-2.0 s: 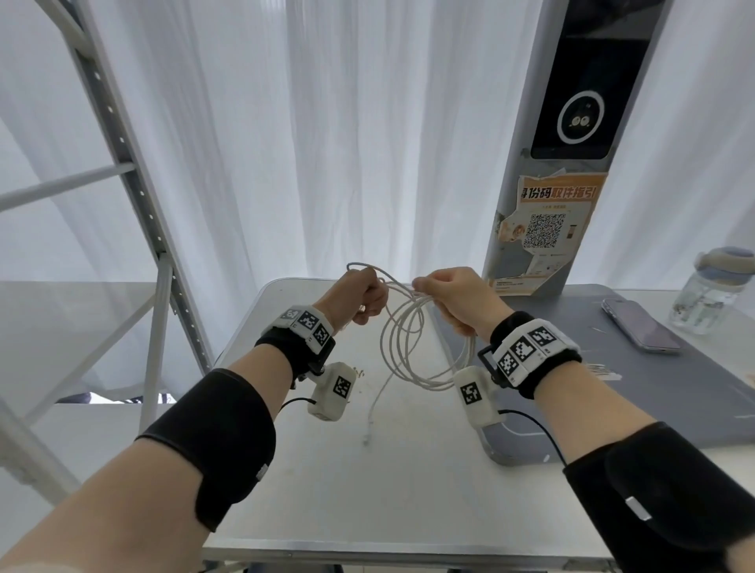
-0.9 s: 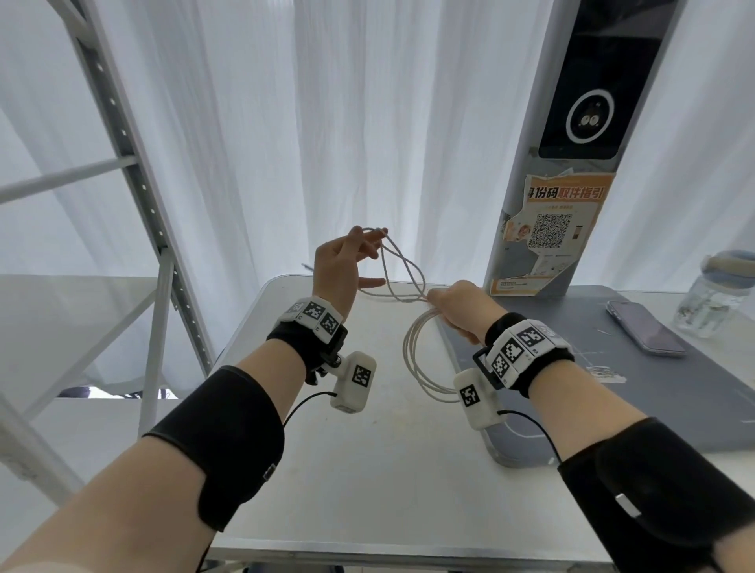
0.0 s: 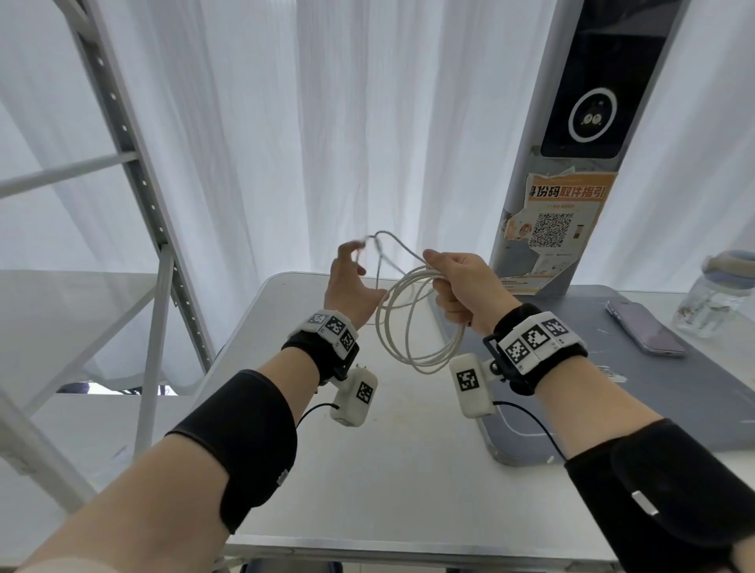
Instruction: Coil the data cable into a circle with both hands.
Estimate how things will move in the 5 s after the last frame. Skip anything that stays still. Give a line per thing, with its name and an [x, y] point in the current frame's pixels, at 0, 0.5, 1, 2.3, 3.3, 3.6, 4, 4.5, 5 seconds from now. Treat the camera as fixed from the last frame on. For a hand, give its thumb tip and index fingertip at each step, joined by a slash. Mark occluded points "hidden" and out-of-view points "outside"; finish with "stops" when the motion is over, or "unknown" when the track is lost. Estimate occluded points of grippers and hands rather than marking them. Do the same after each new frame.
white data cable: [419, 312] [421, 302] [421, 292] [444, 291] [444, 310] [430, 319] [440, 279] [471, 249] [513, 242]
left hand: [394, 288]/[364, 252] [403, 285]/[399, 277] [418, 326]/[423, 307] [363, 238]/[379, 251] [343, 267]/[340, 248] [437, 273]/[436, 253] [429, 257]/[417, 284] [408, 281]/[411, 289] [312, 250]/[296, 253]
right hand: [428, 252]/[446, 272] [442, 244]/[457, 265] [454, 228]/[467, 260] [501, 264]/[495, 280] [472, 251]/[470, 254] [432, 235]/[422, 236] [486, 208]/[470, 208] [560, 208]/[542, 201] [630, 233]/[611, 216]

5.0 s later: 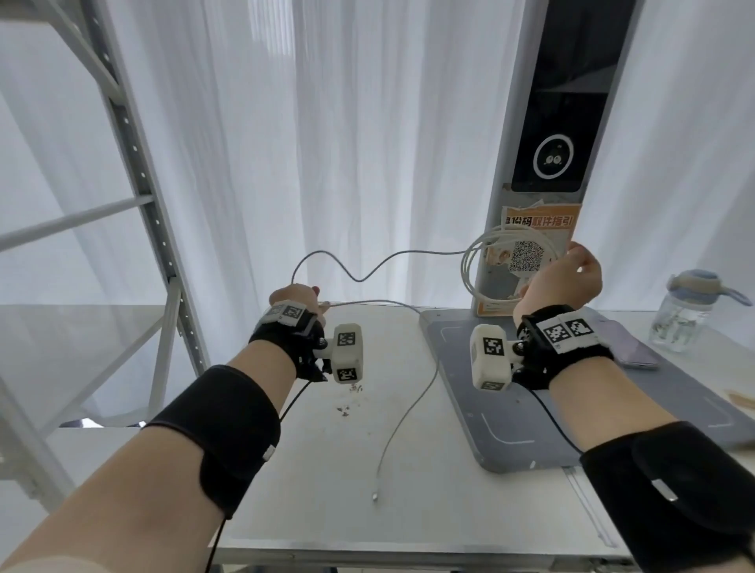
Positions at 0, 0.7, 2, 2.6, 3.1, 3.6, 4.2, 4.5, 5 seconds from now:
white data cable: [484, 266] [432, 300] [428, 280] [422, 280] [414, 277] [418, 303] [417, 287] [415, 291] [420, 311]
left hand: [310, 277]/[296, 280] [443, 271]/[425, 238] [414, 262]/[391, 277] [397, 243]/[380, 276] [382, 236]/[371, 270] [412, 247]/[402, 280] [399, 246]/[381, 278] [396, 246]/[384, 275] [412, 253]/[398, 283]
right hand: [579, 255]/[564, 242] [458, 243]/[445, 246] [468, 243]/[472, 273] [460, 243]/[456, 271] [456, 245]/[432, 258] [412, 238]/[414, 277] [438, 237]/[447, 256] [434, 245]/[438, 268] [416, 248]/[424, 276]

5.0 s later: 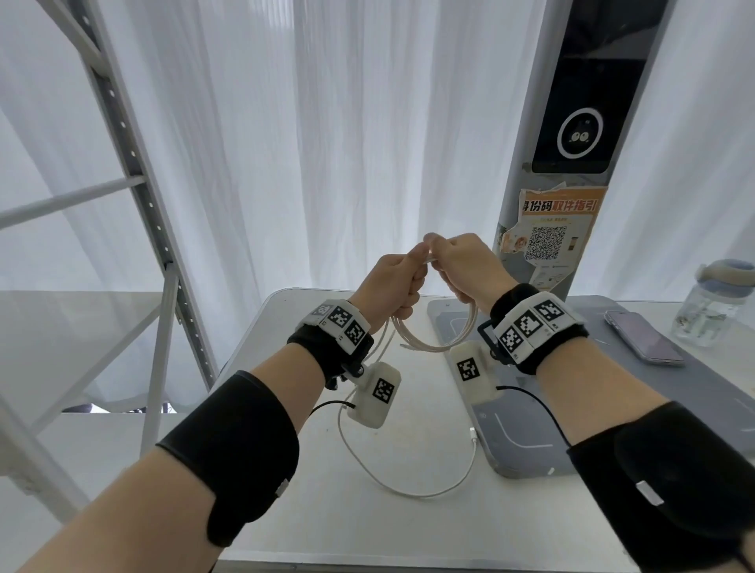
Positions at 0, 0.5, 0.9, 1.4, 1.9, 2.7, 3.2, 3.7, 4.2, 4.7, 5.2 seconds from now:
white data cable: [433, 307] [438, 305] [446, 289] [452, 272] [448, 262] [443, 266] [433, 299] [423, 353] [416, 350] [408, 360] [405, 369]
left hand: [425, 242]/[410, 276] [425, 245]/[411, 280] [424, 280]/[422, 301] [398, 295]/[397, 306] [431, 294]/[437, 304] [413, 274]/[423, 287] [408, 266]/[405, 285] [422, 308]/[418, 330] [407, 325]/[405, 340] [395, 329]/[393, 343] [396, 334]/[393, 350]
right hand: [429, 236]/[438, 269] [435, 237]/[440, 270] [459, 227]/[458, 255] [500, 231]/[499, 245] [496, 234]/[494, 249] [494, 249]/[478, 264] [459, 250]/[454, 275] [418, 288]/[430, 321] [441, 313]/[453, 334] [435, 325]/[440, 345] [426, 330]/[423, 349]

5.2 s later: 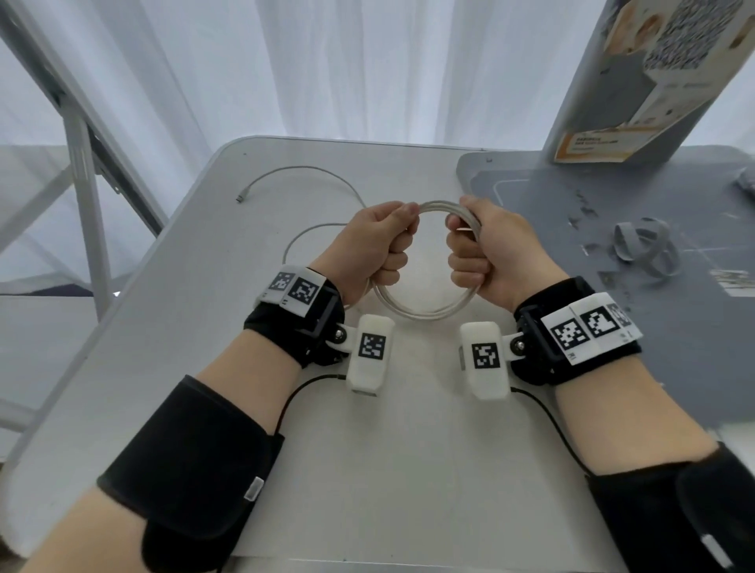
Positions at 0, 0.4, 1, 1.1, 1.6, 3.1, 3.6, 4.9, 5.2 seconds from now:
white data cable: [425, 260] [440, 243] [427, 246] [425, 237] [420, 227] [420, 252] [419, 248] [431, 203] [448, 189]
left hand: [412, 202]/[406, 229] [413, 196]/[414, 226] [404, 184]/[398, 218] [396, 177]/[395, 209] [376, 171]/[382, 202] [406, 185]/[400, 222] [404, 184]/[398, 220] [404, 169]/[399, 197] [423, 179]/[428, 211]
right hand: [464, 195]/[458, 227] [500, 169]/[500, 216] [479, 177]/[470, 225] [478, 174]/[463, 222] [472, 179]/[446, 199] [428, 214]/[444, 230] [442, 185]/[475, 227] [483, 156]/[492, 195] [519, 148]/[518, 208]

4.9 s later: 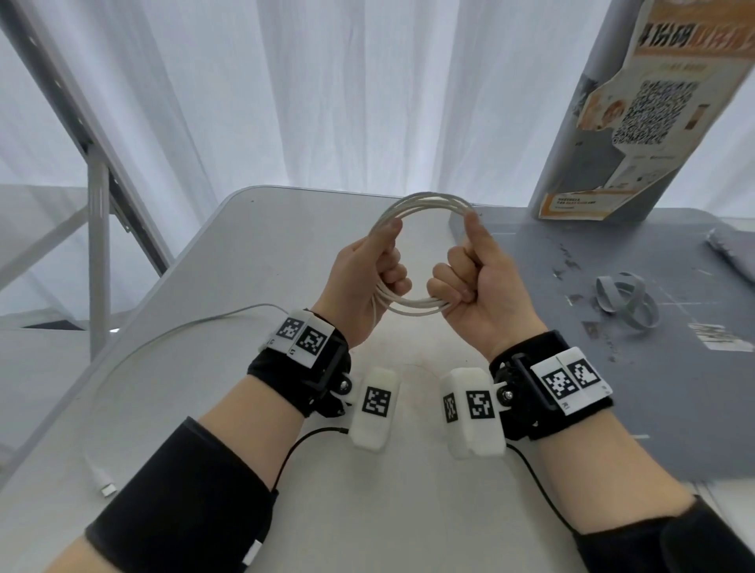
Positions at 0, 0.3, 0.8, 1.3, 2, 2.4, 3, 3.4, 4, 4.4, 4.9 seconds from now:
white data cable: [421, 254] [438, 242] [413, 235] [408, 237] [390, 242] [407, 292] [411, 287] [424, 276] [427, 277] [426, 277] [412, 237]
left hand: [397, 222]/[392, 247] [415, 231]/[419, 261] [375, 213]/[381, 245] [370, 206]/[381, 242] [358, 205]/[357, 243] [412, 245]/[389, 270] [405, 223]/[392, 265] [408, 226]/[399, 269] [415, 229]/[421, 261] [411, 241]/[407, 265] [365, 186]/[358, 238]
right hand: [468, 214]/[476, 249] [501, 208]/[501, 261] [469, 213]/[458, 256] [466, 212]/[455, 252] [437, 224]/[438, 260] [421, 245]/[440, 268] [453, 214]/[471, 274] [473, 218]/[496, 271] [473, 228]/[502, 267] [463, 228]/[492, 268] [460, 215]/[403, 247]

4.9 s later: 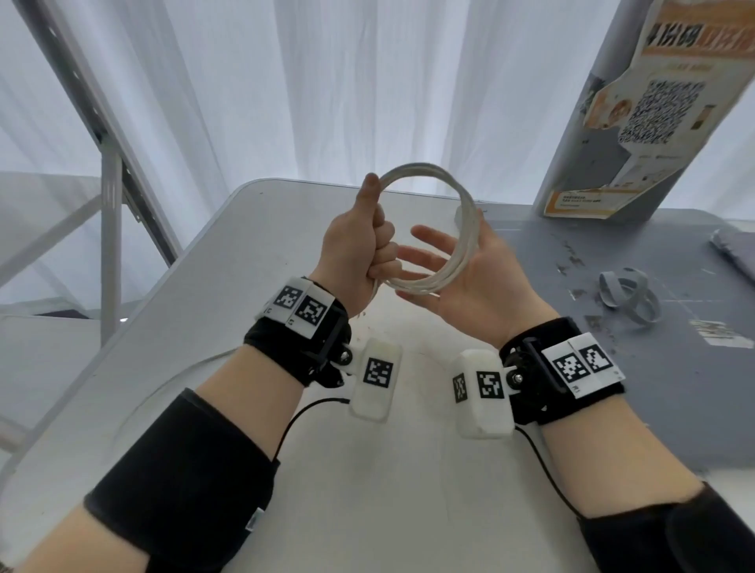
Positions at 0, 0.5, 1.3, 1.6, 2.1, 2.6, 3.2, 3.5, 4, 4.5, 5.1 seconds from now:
white data cable: [421, 228] [401, 119] [462, 118] [436, 163] [428, 271] [439, 330] [471, 383] [471, 386] [475, 384] [484, 342] [480, 357]
left hand: [377, 176]/[369, 226] [318, 58]/[322, 138] [358, 22]/[371, 141] [364, 33]/[350, 137] [439, 159]/[379, 212] [464, 204]/[421, 269] [496, 122]/[507, 299] [457, 93]/[459, 222] [473, 112]/[467, 223] [499, 199]/[486, 282] [516, 251]/[483, 304]
right hand: [469, 208]/[411, 238] [400, 236]/[363, 252] [416, 278]/[408, 276] [439, 285]/[441, 282] [530, 193]/[490, 243] [456, 281]/[475, 302] [426, 264]/[431, 262] [420, 278]/[429, 299] [415, 306]/[419, 316] [473, 226]/[468, 236] [502, 184]/[477, 197]

